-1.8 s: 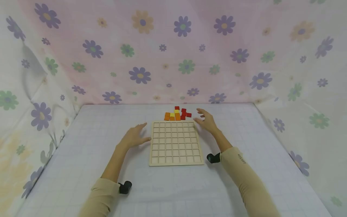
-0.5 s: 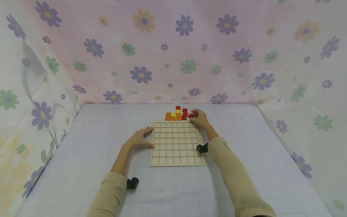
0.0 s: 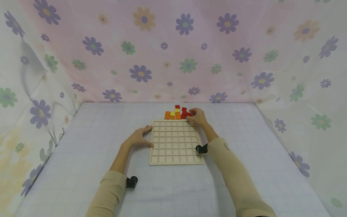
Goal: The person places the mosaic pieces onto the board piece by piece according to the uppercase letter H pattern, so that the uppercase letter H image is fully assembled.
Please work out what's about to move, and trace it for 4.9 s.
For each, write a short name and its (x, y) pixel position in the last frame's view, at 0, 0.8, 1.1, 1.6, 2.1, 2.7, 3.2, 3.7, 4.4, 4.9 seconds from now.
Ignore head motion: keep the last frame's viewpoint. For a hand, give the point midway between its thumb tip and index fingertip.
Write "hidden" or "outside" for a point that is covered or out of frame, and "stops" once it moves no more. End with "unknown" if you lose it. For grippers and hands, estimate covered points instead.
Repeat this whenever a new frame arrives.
red square mosaic tile: (188, 114) (162, 125) (162, 127) stops
red square mosaic tile: (183, 117) (183, 117) (183, 117) (183, 117) (183, 117) (183, 115) (184, 115) (175, 118) (162, 131) (162, 133)
right hand: (191, 115) (165, 125) (165, 126) (166, 126) (185, 117) (188, 116) (188, 115) (179, 119) (165, 131) (164, 134)

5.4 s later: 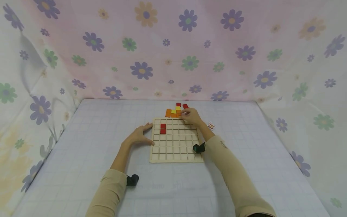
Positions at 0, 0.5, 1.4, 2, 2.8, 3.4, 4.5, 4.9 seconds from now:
red square mosaic tile: (187, 110) (187, 110) (184, 113) (169, 126) (162, 134) (162, 136) stops
right hand: (183, 115) (190, 109) (187, 114) (172, 128) (165, 135) (165, 137) (167, 136) (184, 114)

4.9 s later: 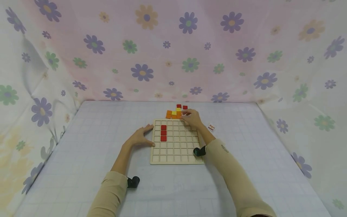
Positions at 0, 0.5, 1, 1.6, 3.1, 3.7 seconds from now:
red square mosaic tile: (185, 107) (185, 108) (188, 113) (183, 115) (162, 144) (163, 144)
right hand: (184, 115) (187, 109) (190, 112) (185, 116) (164, 145) (164, 145)

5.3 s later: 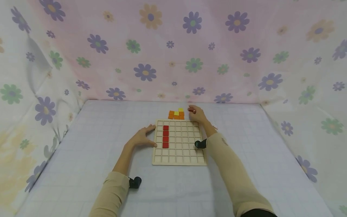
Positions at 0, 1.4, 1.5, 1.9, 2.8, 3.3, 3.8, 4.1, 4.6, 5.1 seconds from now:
red square mosaic tile: (192, 110) (192, 116) (190, 117) (178, 132) (165, 151) stops
right hand: (194, 110) (194, 116) (193, 117) (180, 133) (166, 153) (167, 154) (175, 141) (183, 120) (182, 111) (190, 112)

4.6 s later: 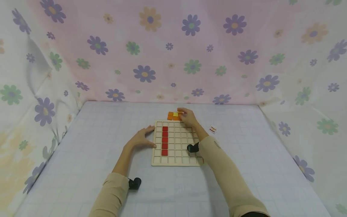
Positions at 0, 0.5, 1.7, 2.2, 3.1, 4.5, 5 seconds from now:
yellow square mosaic tile: (181, 112) hidden (189, 113) (189, 114) (180, 124) (171, 138) (171, 139)
right hand: (181, 112) (188, 113) (194, 113) (193, 113) (183, 125) (173, 139) (173, 139)

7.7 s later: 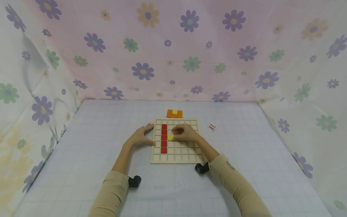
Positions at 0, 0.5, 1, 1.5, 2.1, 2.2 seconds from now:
right hand: (176, 134) (184, 113) (180, 111) (178, 110) (179, 108) (180, 108)

